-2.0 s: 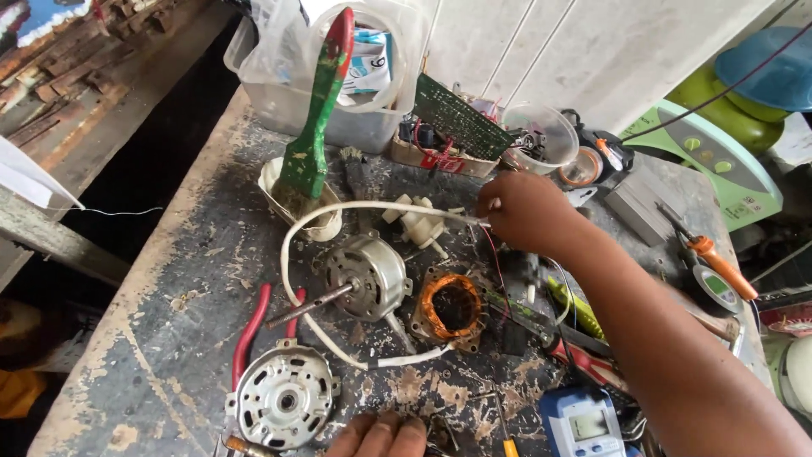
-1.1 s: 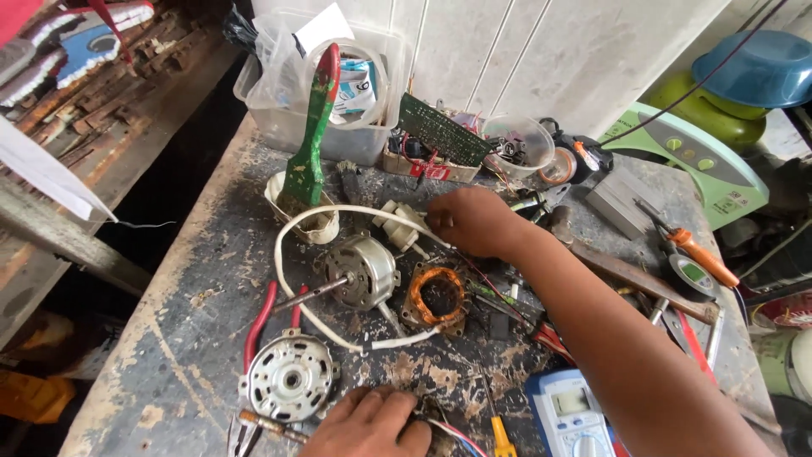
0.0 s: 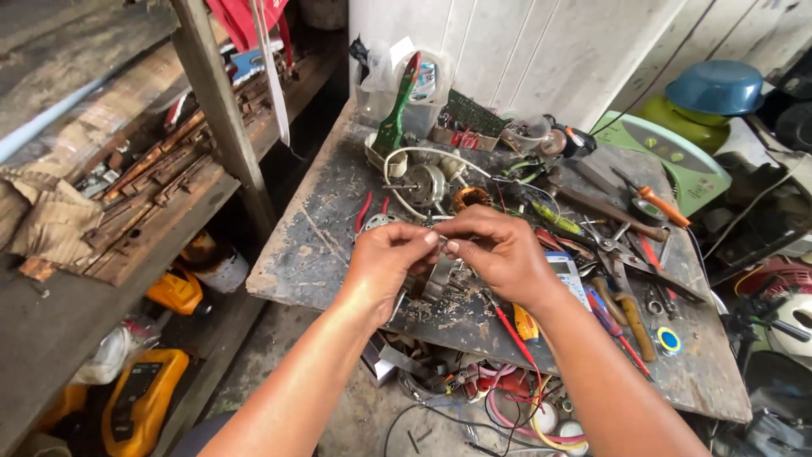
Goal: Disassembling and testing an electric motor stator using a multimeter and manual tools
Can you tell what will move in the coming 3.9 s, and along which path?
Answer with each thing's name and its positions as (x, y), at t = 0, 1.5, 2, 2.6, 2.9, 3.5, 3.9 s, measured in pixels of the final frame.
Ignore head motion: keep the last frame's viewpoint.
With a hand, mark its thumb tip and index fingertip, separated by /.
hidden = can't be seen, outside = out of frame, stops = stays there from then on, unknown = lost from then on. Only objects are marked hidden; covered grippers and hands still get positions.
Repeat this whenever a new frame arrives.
left hand: (437, 236)/(434, 234) (423, 239)/(424, 242) stops
right hand: (447, 239)/(438, 228) (449, 254)/(445, 238) (440, 271)/(446, 243) stops

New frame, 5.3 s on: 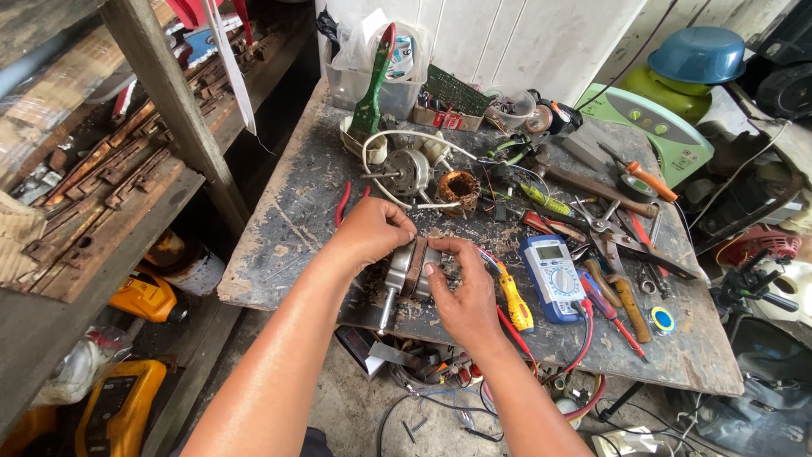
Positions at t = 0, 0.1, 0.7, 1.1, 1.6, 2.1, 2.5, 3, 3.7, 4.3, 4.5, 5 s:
silver electric motor with brown stator band and shaft: (414, 268) (413, 267) (413, 268) (411, 269) (417, 270) (416, 269) (418, 268) (428, 260) (427, 273) stops
left hand: (409, 237)/(415, 234) (408, 237)/(415, 234) (409, 234)/(418, 232) (412, 234)/(428, 226) (409, 233)/(427, 218) (405, 241)/(417, 221) (402, 234)/(411, 213) (424, 235)/(426, 219) (417, 234)/(419, 226) stops
right hand: (432, 266)/(435, 247) (431, 265)/(435, 246) (430, 266)/(435, 246) (430, 266)/(434, 245) (431, 267)/(435, 244) (433, 269)/(434, 246) (434, 269)/(435, 247) (435, 265)/(434, 242) (436, 271)/(432, 250) (498, 266)/(492, 239) (572, 283)/(567, 275) (518, 281)/(523, 281)

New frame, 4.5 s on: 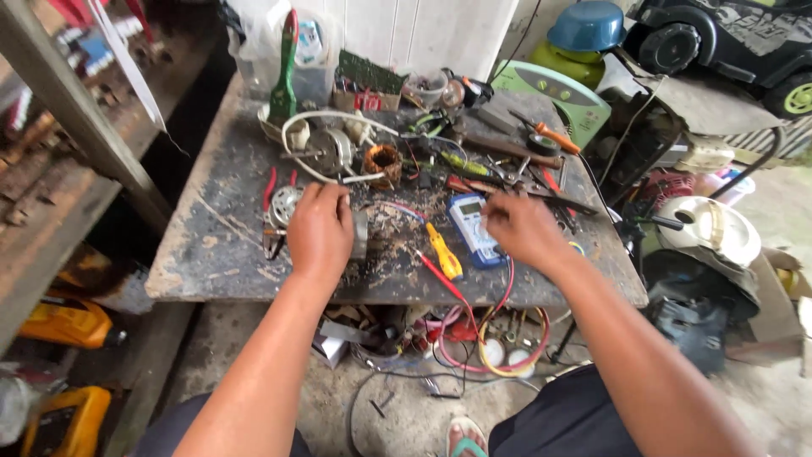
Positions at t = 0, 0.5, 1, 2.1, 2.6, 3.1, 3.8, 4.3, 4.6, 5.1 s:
yellow-handled screwdriver: (443, 251) (443, 251) (435, 234) (418, 203) (406, 213) (424, 218) (425, 216) (424, 221) (421, 217) (421, 214)
right hand: (486, 226)/(482, 221) (442, 233)/(448, 234) (435, 250)/(442, 235) (419, 206)/(405, 194) (418, 203)/(406, 212) (421, 229)/(429, 215) (421, 222)/(422, 217) (417, 233)/(424, 218) (415, 229)/(420, 214) (416, 213)/(416, 212)

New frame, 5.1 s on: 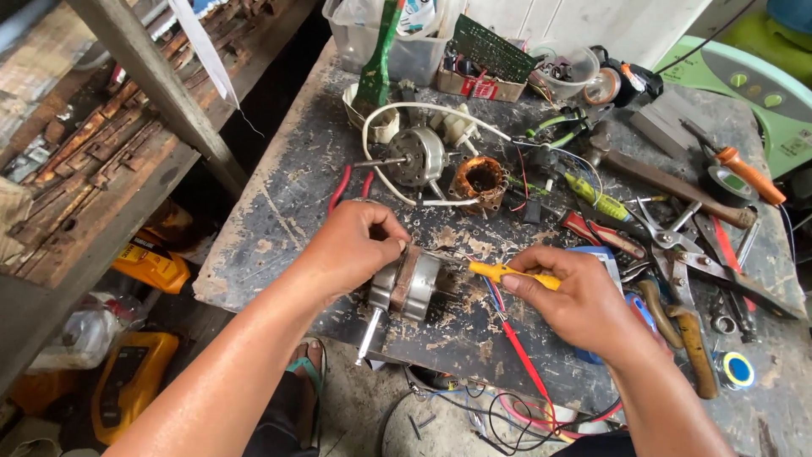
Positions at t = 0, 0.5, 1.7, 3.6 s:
silver electric motor with brown stator band and shaft: (405, 282) (403, 281) (413, 277) (434, 264)
yellow-handled screwdriver: (510, 275) (553, 264) (530, 285) (530, 285)
left hand: (396, 244)/(407, 243) (395, 247)/(411, 240) (385, 307)/(392, 245) (395, 283)/(382, 250)
right hand: (504, 277)/(504, 274) (550, 267)/(552, 260) (419, 327)/(433, 244) (544, 126)/(528, 126)

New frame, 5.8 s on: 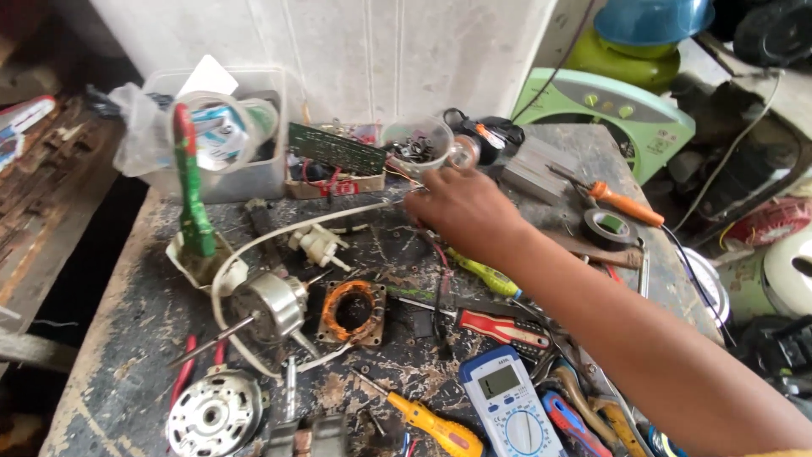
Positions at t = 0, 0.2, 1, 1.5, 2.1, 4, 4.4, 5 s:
silver electric motor with brown stator band and shaft: (306, 439) (306, 439) (309, 441) outside (333, 430) stops
right hand: (424, 221)/(418, 207) (427, 222)/(415, 214) (423, 240)/(405, 248) (411, 254)/(406, 260) outside (419, 153)/(420, 150) (406, 137)/(407, 135) (412, 257)/(417, 257)

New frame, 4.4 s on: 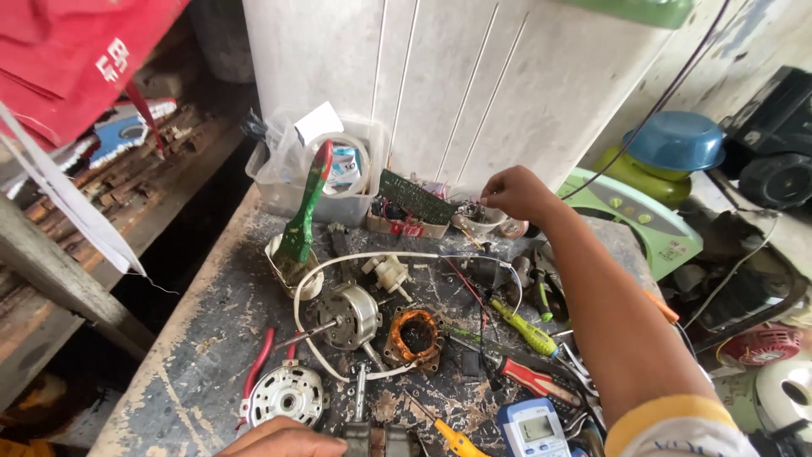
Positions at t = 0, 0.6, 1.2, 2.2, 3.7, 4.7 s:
silver electric motor with brown stator band and shaft: (377, 442) (377, 442) (366, 449) (346, 451) (362, 447) (374, 436)
right hand: (484, 202)/(482, 201) (507, 301)/(510, 302) outside outside outside outside

